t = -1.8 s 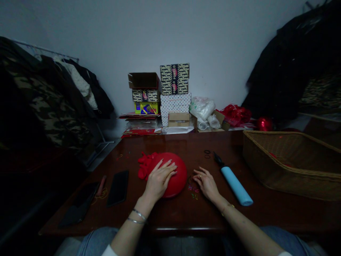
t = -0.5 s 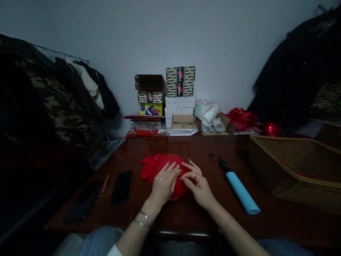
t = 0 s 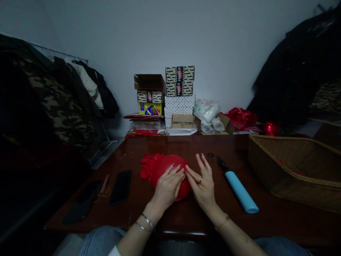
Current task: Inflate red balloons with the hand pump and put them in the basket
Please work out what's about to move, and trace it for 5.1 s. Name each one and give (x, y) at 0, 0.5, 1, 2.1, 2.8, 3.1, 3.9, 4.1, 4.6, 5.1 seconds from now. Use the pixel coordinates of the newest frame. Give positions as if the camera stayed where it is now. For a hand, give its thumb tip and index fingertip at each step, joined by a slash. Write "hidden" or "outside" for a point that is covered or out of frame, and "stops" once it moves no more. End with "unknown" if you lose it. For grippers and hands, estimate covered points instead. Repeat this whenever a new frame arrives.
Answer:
inflated red balloon: (173, 177) (173, 177) (172, 177) (176, 172) (177, 171) (175, 173) (174, 178) (176, 179) (174, 180) (178, 181)
left hand: (180, 180)/(187, 175) (180, 179)/(186, 173) (175, 175)/(179, 164) (170, 173)/(175, 166) (166, 174)/(175, 169) (167, 175)/(176, 170) (166, 174)/(173, 171) (167, 173)/(174, 173) (165, 182)/(172, 182) (164, 183)/(169, 182)
right hand: (190, 175)/(185, 168) (186, 174)/(189, 159) (177, 178)/(177, 163) (173, 171)/(169, 171) (175, 173)/(170, 176) (176, 174)/(170, 175) (174, 175)/(170, 177) (174, 175)/(171, 178) (171, 181)/(169, 186) (174, 181)/(168, 182)

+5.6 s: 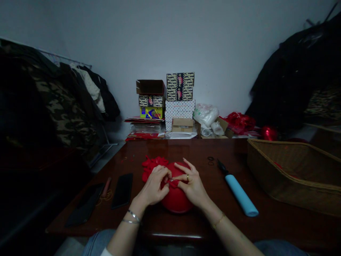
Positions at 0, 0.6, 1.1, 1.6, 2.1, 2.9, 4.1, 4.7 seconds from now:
left hand: (165, 185)/(169, 182) (165, 178)/(170, 182) (173, 176)/(170, 161) (172, 175)/(175, 173) (174, 180)/(183, 171) (171, 173)/(174, 168) (168, 172)/(169, 163) (172, 178)/(176, 174)
right hand: (175, 181)/(172, 180) (177, 174)/(176, 175) (176, 176)/(173, 172) (176, 180)/(170, 175) (180, 177)/(175, 168) (178, 187)/(177, 190) (171, 177)/(171, 178) (176, 176)/(174, 176)

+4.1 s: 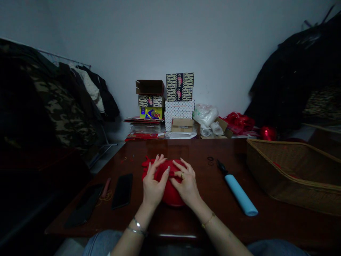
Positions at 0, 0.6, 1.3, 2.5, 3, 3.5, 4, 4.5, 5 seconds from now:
inflated red balloon: (172, 184) (174, 183) (182, 182) (182, 181) (180, 181) (173, 185) (170, 192) (170, 193) (168, 190)
left hand: (168, 172)/(169, 163) (173, 178)/(177, 174) (167, 177)/(170, 175) (170, 178)/(175, 173) (167, 175)/(170, 172) (164, 171)/(166, 169) (167, 175)/(170, 171) (172, 179)/(177, 174) (169, 173)/(174, 166)

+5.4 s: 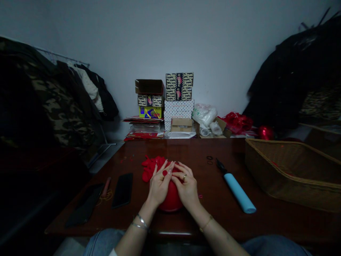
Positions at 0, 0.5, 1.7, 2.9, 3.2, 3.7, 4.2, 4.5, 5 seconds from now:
inflated red balloon: (170, 188) (172, 185) (203, 161) (247, 147) (260, 142) (281, 146) (283, 151) (282, 156) (300, 167)
left hand: (172, 172)/(176, 164) (173, 175)/(179, 166) (218, 169)/(225, 158) (287, 156)/(306, 146) (309, 153)/(330, 143) (335, 159)/outside outside outside/(328, 147) (284, 156)/(275, 143)
right hand: (174, 176)/(171, 175) (175, 188)/(182, 162) (220, 180)/(235, 151) (281, 165)/(321, 140) (299, 160)/outside unknown

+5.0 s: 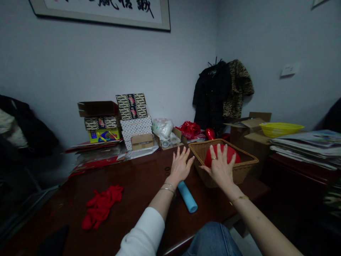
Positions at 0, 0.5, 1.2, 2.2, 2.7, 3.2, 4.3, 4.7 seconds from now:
small limp red balloon: hidden hidden hidden hidden hidden hidden (98, 210) (108, 201)
left hand: (193, 159)/(190, 149) (160, 176)/(158, 164) (114, 207)/(112, 193) (113, 210)/(114, 197) (112, 213)/(110, 197) (103, 211)/(106, 210) (96, 209)/(99, 207) (106, 204)/(108, 200)
right hand: (200, 164)/(212, 146) (173, 172)/(179, 155) (152, 196)/(155, 179) (161, 197)/(164, 182) (162, 198)/(164, 182) (172, 195)/(174, 181) (181, 193)/(180, 183) (178, 194)/(178, 182)

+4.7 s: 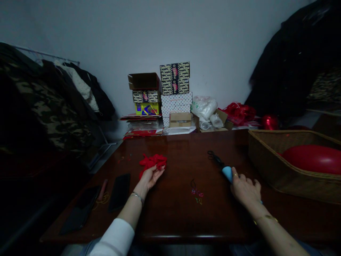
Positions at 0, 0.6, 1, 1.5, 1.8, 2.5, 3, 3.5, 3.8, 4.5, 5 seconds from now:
blue hand pump: (235, 181) (208, 183) (200, 191) (199, 192) (198, 191) (197, 192) (196, 191) (194, 193) (194, 193) (189, 195) (187, 194)
small limp red balloon: (159, 165) (160, 166) (158, 166) (160, 165) (164, 166) (164, 167) (164, 169) (163, 170) (164, 170) (162, 167) (160, 163)
left hand: (157, 168)/(159, 165) (161, 166)/(161, 161) (160, 166)/(159, 162) (163, 166)/(161, 164) (168, 167)/(166, 165) (169, 167)/(171, 167) (171, 168)/(176, 168) (171, 168)/(173, 171) (172, 168)/(175, 170) (169, 165)/(172, 169) (166, 162)/(168, 166)
right hand: (235, 182)/(234, 169) (215, 191)/(208, 171) (207, 201)/(198, 180) (205, 203)/(197, 181) (204, 202)/(197, 180) (204, 203)/(197, 181) (202, 202)/(195, 180) (200, 205)/(194, 183) (200, 205)/(194, 182) (195, 210)/(189, 185) (197, 210)/(188, 186)

